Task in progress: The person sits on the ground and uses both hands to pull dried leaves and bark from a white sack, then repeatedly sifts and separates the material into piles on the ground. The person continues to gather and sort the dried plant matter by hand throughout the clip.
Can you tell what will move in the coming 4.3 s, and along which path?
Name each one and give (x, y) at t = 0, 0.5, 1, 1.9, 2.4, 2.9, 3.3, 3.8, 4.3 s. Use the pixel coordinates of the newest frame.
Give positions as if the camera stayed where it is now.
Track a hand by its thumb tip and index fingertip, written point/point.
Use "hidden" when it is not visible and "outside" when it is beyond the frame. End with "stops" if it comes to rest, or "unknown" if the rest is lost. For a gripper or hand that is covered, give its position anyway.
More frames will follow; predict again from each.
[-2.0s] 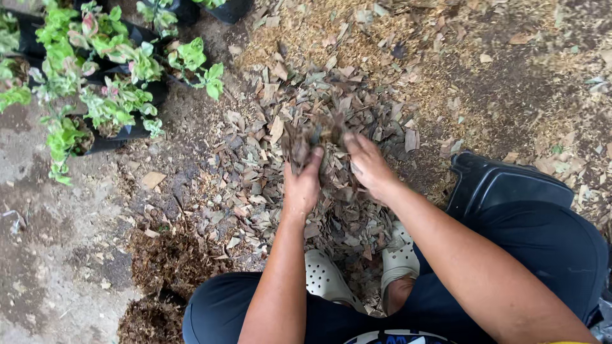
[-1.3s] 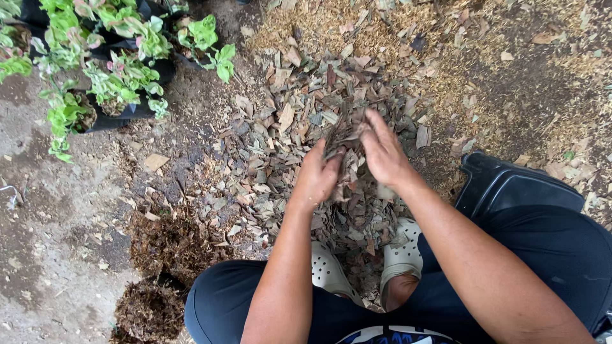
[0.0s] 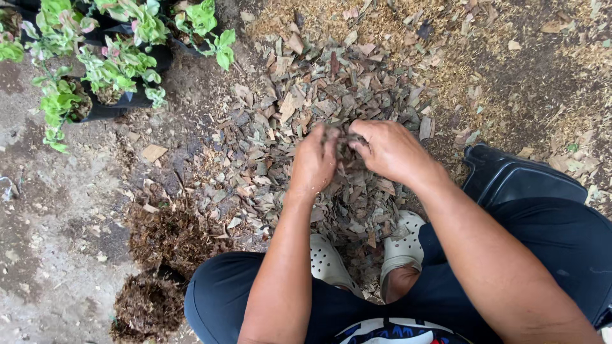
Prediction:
dried leaves and bark pieces: (342, 145) (326, 165) (341, 140) (338, 145) (331, 128) (340, 147) (329, 151) (350, 157) (349, 149)
left hand: (334, 132)/(332, 135) (301, 158)/(276, 169) (335, 140)/(336, 133) (343, 150)/(343, 136) (322, 128)/(318, 117) (329, 157)/(337, 134) (307, 154)/(289, 144) (336, 164)/(327, 173) (339, 152)/(340, 141)
right hand: (351, 145)/(354, 135) (355, 163)/(384, 150) (363, 133)/(355, 132) (348, 138)/(350, 137) (334, 146)/(336, 137) (350, 172)/(352, 160) (356, 154)/(376, 119) (370, 169)/(387, 162) (371, 151)/(367, 146)

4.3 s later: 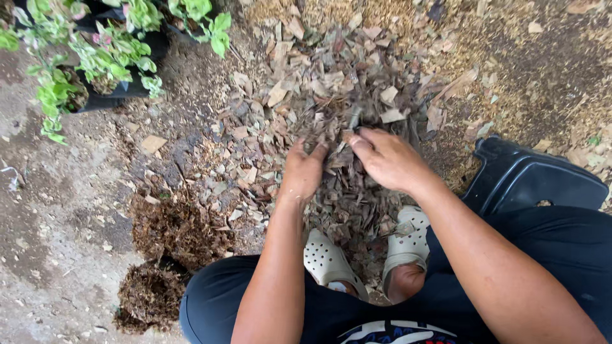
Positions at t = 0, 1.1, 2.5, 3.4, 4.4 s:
dried leaves and bark pieces: (337, 139) (334, 139) (328, 134) (330, 136) (314, 125)
left hand: (325, 143)/(328, 130) (304, 139)/(310, 137) (336, 156)/(331, 146) (312, 156)/(321, 143) (298, 130)/(278, 111)
right hand: (358, 141)/(356, 136) (369, 121)/(360, 126) (331, 137)/(338, 107) (343, 119)/(332, 126) (331, 115)/(338, 87)

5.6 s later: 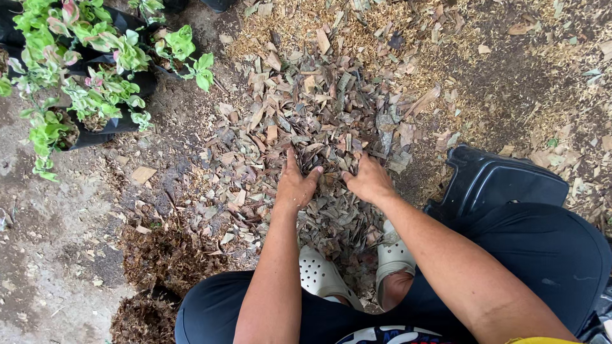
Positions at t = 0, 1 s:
dried leaves and bark pieces: (328, 161) (335, 141)
left hand: (322, 166)/(284, 147) (337, 155)/(325, 151)
right hand: (342, 175)/(367, 151) (342, 173)/(339, 152)

